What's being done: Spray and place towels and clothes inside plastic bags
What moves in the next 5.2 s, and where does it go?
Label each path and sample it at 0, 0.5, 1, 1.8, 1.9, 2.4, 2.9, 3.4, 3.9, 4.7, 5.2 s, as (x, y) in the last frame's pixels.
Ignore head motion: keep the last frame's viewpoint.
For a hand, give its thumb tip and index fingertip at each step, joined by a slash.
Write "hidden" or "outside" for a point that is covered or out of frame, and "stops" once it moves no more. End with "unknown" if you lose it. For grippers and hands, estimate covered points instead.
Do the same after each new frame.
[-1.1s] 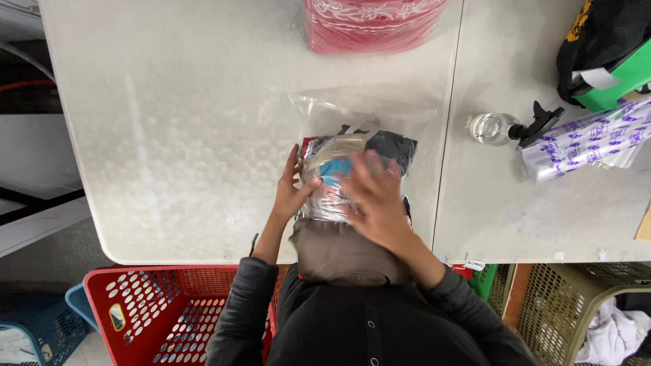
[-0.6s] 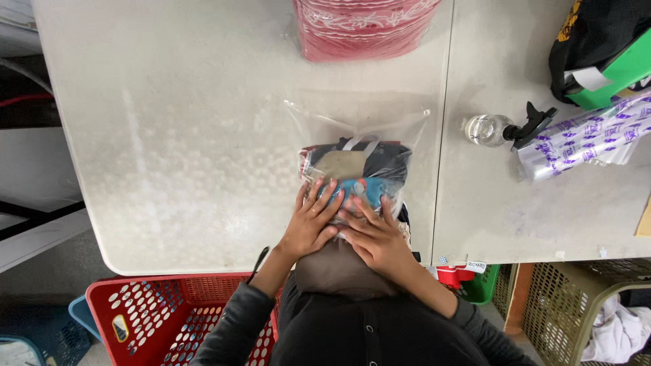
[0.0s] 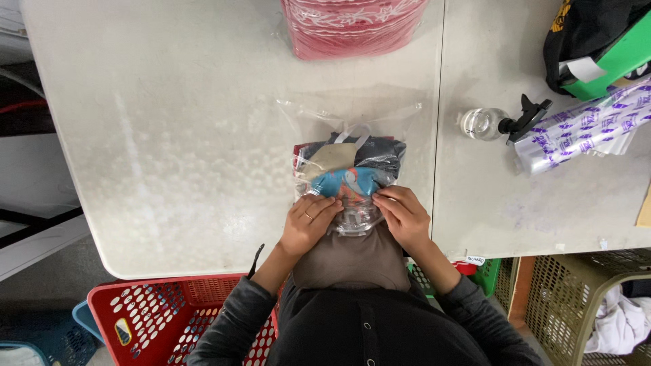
clear plastic bag: (350, 163) (351, 166) (352, 183) (347, 181) (347, 180) (348, 181) (347, 173) (340, 159) (337, 160) (341, 171) (339, 177)
stack of folded clothes: (349, 208) (349, 208) (351, 217) (348, 220) (348, 220) (349, 217) (347, 209) (344, 196) (341, 196) (343, 208) (343, 212)
left hand: (340, 211)/(341, 210) (330, 207)/(327, 201) (318, 208)/(297, 183) (334, 231)/(342, 222) (334, 234)/(343, 226) (308, 186)/(289, 173) (298, 210)/(299, 202) (290, 202)/(289, 187) (291, 194)/(292, 180) (296, 224)/(295, 220) (310, 266)/(303, 229)
right hand: (376, 205)/(374, 200) (406, 183)/(405, 177) (390, 192)/(390, 175) (345, 231)/(340, 222) (346, 233)/(342, 228) (392, 180)/(399, 169) (398, 191)/(396, 181) (392, 178)/(394, 168) (387, 172)/(390, 160) (391, 195)/(395, 201) (378, 237)/(389, 225)

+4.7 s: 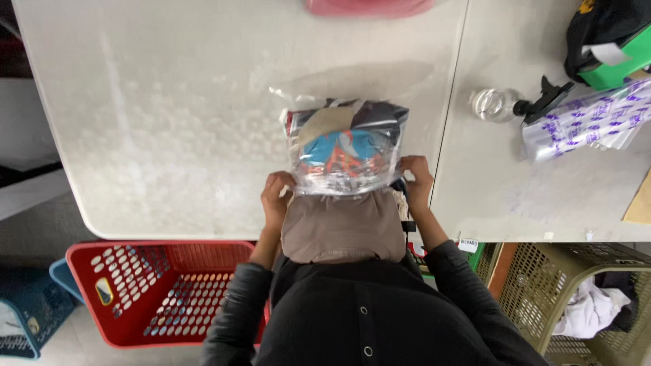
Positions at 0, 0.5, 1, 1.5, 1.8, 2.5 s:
clear plastic bag: (346, 142) (345, 147) (346, 158) (344, 170) (343, 173) (343, 184)
stack of folded clothes: (345, 181) (346, 184) (347, 192) (344, 194) (344, 201) (343, 201)
left hand: (295, 194)/(294, 190) (309, 237)/(303, 199) (318, 259)/(315, 217) (317, 242)/(312, 236) (330, 269)/(326, 232) (325, 251)/(319, 253)
right hand: (395, 172)/(399, 178) (381, 213)/(392, 201) (373, 250)/(380, 211) (365, 244)/(375, 237) (360, 254)/(370, 234) (364, 250)/(364, 250)

